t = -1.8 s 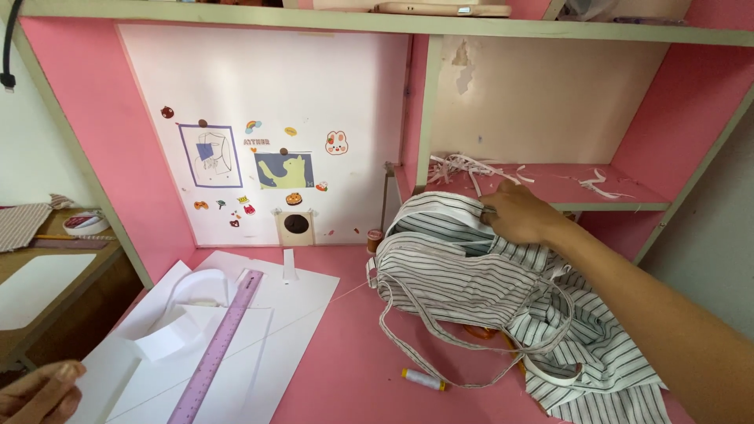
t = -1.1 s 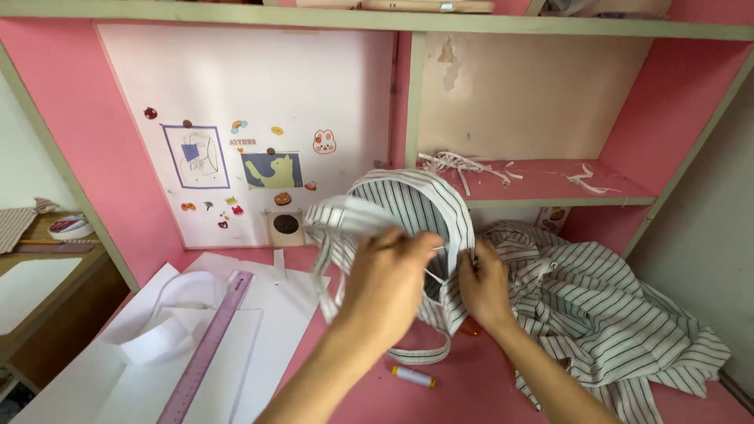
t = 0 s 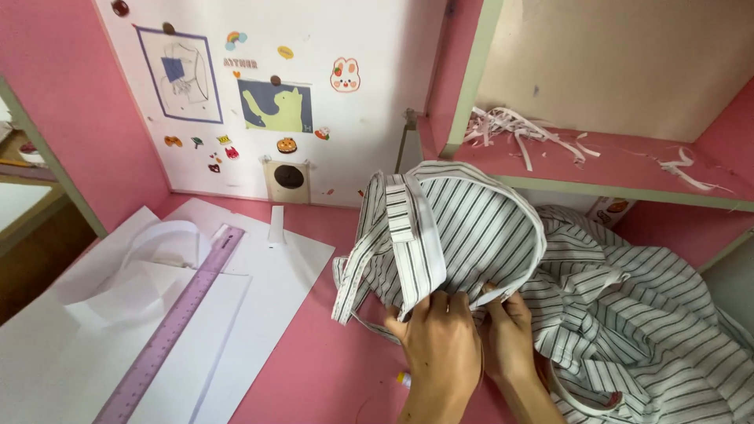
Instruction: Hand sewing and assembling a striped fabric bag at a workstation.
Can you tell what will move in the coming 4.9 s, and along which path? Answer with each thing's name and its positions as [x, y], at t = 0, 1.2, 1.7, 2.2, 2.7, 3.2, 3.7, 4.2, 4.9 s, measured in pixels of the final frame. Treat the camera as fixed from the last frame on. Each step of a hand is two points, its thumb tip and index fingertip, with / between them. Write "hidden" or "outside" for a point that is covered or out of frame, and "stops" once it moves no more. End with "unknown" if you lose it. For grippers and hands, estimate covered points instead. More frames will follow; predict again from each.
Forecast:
striped fabric bag: [442, 241] [446, 242] [444, 244] [410, 269] [426, 256] [448, 240] stops
left hand: [457, 311]/[465, 318] [458, 303]/[465, 312] [464, 300]/[466, 297] [465, 322]/[461, 315] [481, 309]/[476, 299] [460, 292]/[464, 297] [462, 299]/[463, 305] [455, 301]/[461, 313] [456, 299]/[461, 314]
right hand: [486, 292]/[484, 286] [483, 294]/[476, 290] [482, 300]/[475, 295] [491, 310]/[487, 301] [516, 304]/[514, 300] [493, 294]/[487, 294] [489, 297]/[486, 297] stops

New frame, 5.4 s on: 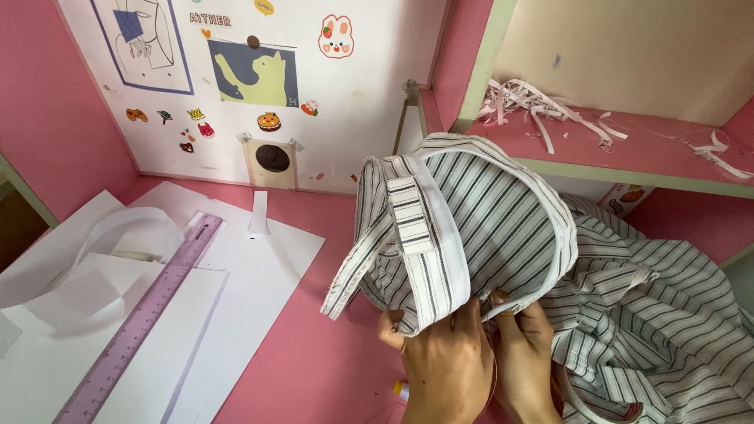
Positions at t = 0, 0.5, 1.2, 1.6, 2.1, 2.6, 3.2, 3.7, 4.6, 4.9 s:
striped fabric bag: [462, 233] [455, 231] [456, 229] [455, 230] [457, 231] [456, 232] [420, 270] [434, 271] [446, 295] [425, 289]
sewing needle with thread: hidden hidden [480, 298] [481, 302] [480, 317] [474, 312] hidden hidden [468, 303] [474, 309]
left hand: [470, 308]/[476, 314] [467, 306]/[474, 309] [471, 299]/[470, 291] [474, 302]/[468, 298] [462, 310]/[468, 326] [451, 330]/[462, 320] [477, 322]/[458, 290] [480, 326]/[461, 283] [456, 315]/[447, 307] [472, 306]/[471, 300]
right hand: [496, 299]/[492, 301] [493, 299]/[486, 294] [496, 300]/[486, 296] [496, 294]/[487, 296] [497, 293]/[488, 292] [494, 297]/[483, 296] [510, 324]/[503, 310] [518, 331]/[524, 314] [490, 332]/[483, 317] [499, 335]/[494, 320]

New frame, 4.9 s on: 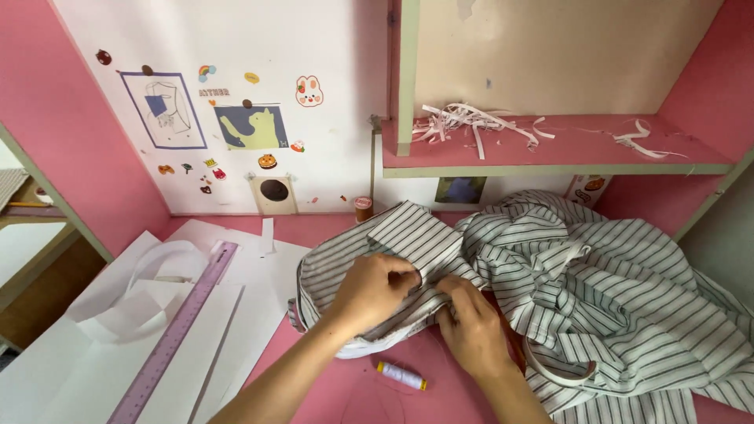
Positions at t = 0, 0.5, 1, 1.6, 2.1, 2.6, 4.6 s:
striped fabric bag: [383, 273] [377, 277] [375, 280] [369, 285] [360, 288] [361, 288] [365, 300]
sewing needle with thread: [419, 284] [401, 283] [412, 279] [404, 286] [392, 293] [381, 289] outside
left hand: [416, 281]/[418, 278] [386, 285]/[398, 283] [408, 282]/[407, 275] [397, 281]/[399, 287] [394, 296]/[394, 291] [368, 284]/[379, 276] outside
right hand: [447, 305]/[437, 292] [439, 299]/[428, 293] [440, 299]/[428, 296] [440, 305]/[422, 286] [437, 310]/[400, 290] [429, 301]/[405, 287] [438, 298]/[429, 276]

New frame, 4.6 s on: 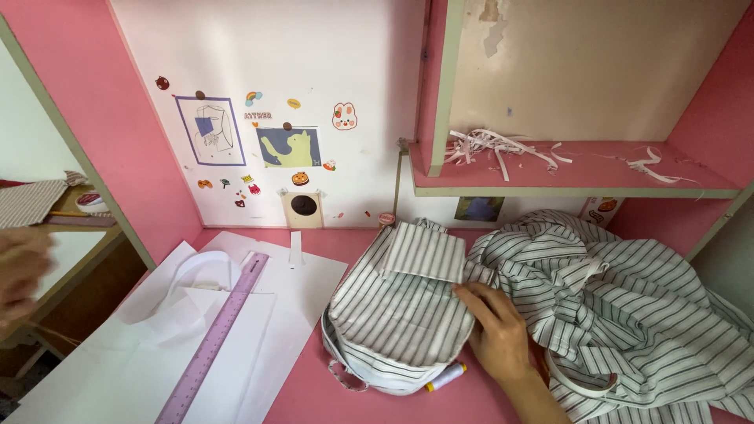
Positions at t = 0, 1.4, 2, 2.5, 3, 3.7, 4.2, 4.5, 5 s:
striped fabric bag: [398, 309] [403, 293] [401, 298] [408, 298] [407, 300] [394, 298] [393, 287] [398, 272] [374, 263]
sewing needle with thread: [41, 265] [420, 286] [397, 282] [396, 271] [394, 273] [345, 251] [349, 243] [368, 238] [366, 266]
left hand: [46, 246]/[61, 243] [412, 299]/[420, 283] [389, 290]/[401, 281] [397, 272]/[398, 275] [398, 272]/[387, 287] [348, 251]/[341, 250] [349, 248]/[347, 253] [364, 244]/[362, 248] [361, 266]/[357, 266]
right hand: [464, 309]/[458, 288] [479, 272]/[479, 242] [467, 281]/[456, 245] [472, 276]/[459, 249] [456, 257]/[449, 260] [463, 258]/[453, 252] [479, 256]/[469, 247] [472, 249]/[466, 238] [411, 315]/[425, 260]

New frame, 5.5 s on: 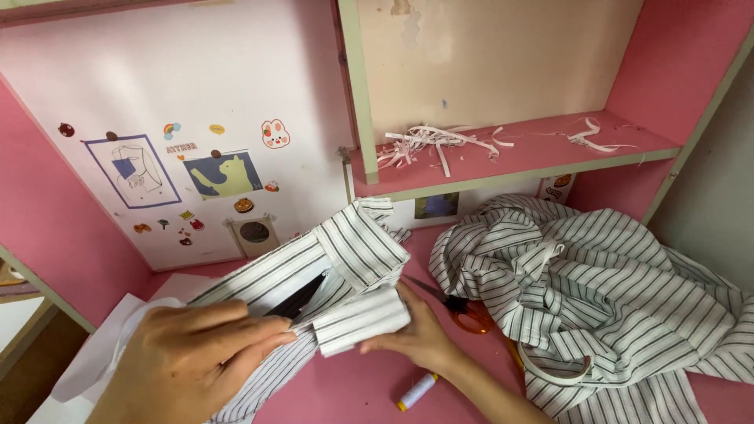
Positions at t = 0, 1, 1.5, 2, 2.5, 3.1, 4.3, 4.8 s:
striped fabric bag: [312, 294] [334, 331] [350, 305] [354, 289] [350, 282] [349, 280] [348, 291] [349, 292]
sewing needle with thread: [297, 331] [311, 287] [353, 328] [365, 344] [365, 357] [366, 353] [375, 336] [379, 330]
left hand: [279, 330]/[284, 327] [309, 293]/[308, 284] [351, 335]/[351, 326] [359, 342]/[354, 352] [356, 359]/[357, 370] [355, 361]/[358, 371] [365, 352]/[370, 362] [357, 360]/[366, 361]
right hand: [361, 352]/[367, 295] [414, 303]/[416, 259] [443, 281]/[427, 276] [449, 271]/[441, 281] [451, 268]/[429, 273] [447, 267]/[418, 267] [442, 276]/[424, 270] [439, 268]/[427, 263]

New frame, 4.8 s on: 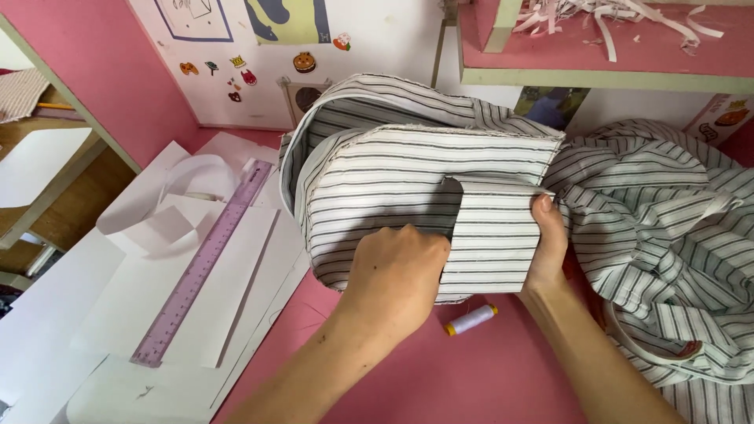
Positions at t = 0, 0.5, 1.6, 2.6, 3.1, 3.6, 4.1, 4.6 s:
sewing needle with thread: [450, 245] [425, 272] hidden hidden hidden [437, 225] [302, 190] [457, 329]
left hand: [415, 272]/[425, 276] [412, 276]/[429, 273] [477, 323]/[446, 297] [426, 289]/[437, 294] [442, 285]/[438, 282] [437, 225]/[433, 233] [292, 188]/[293, 209] [453, 338]/[460, 316]

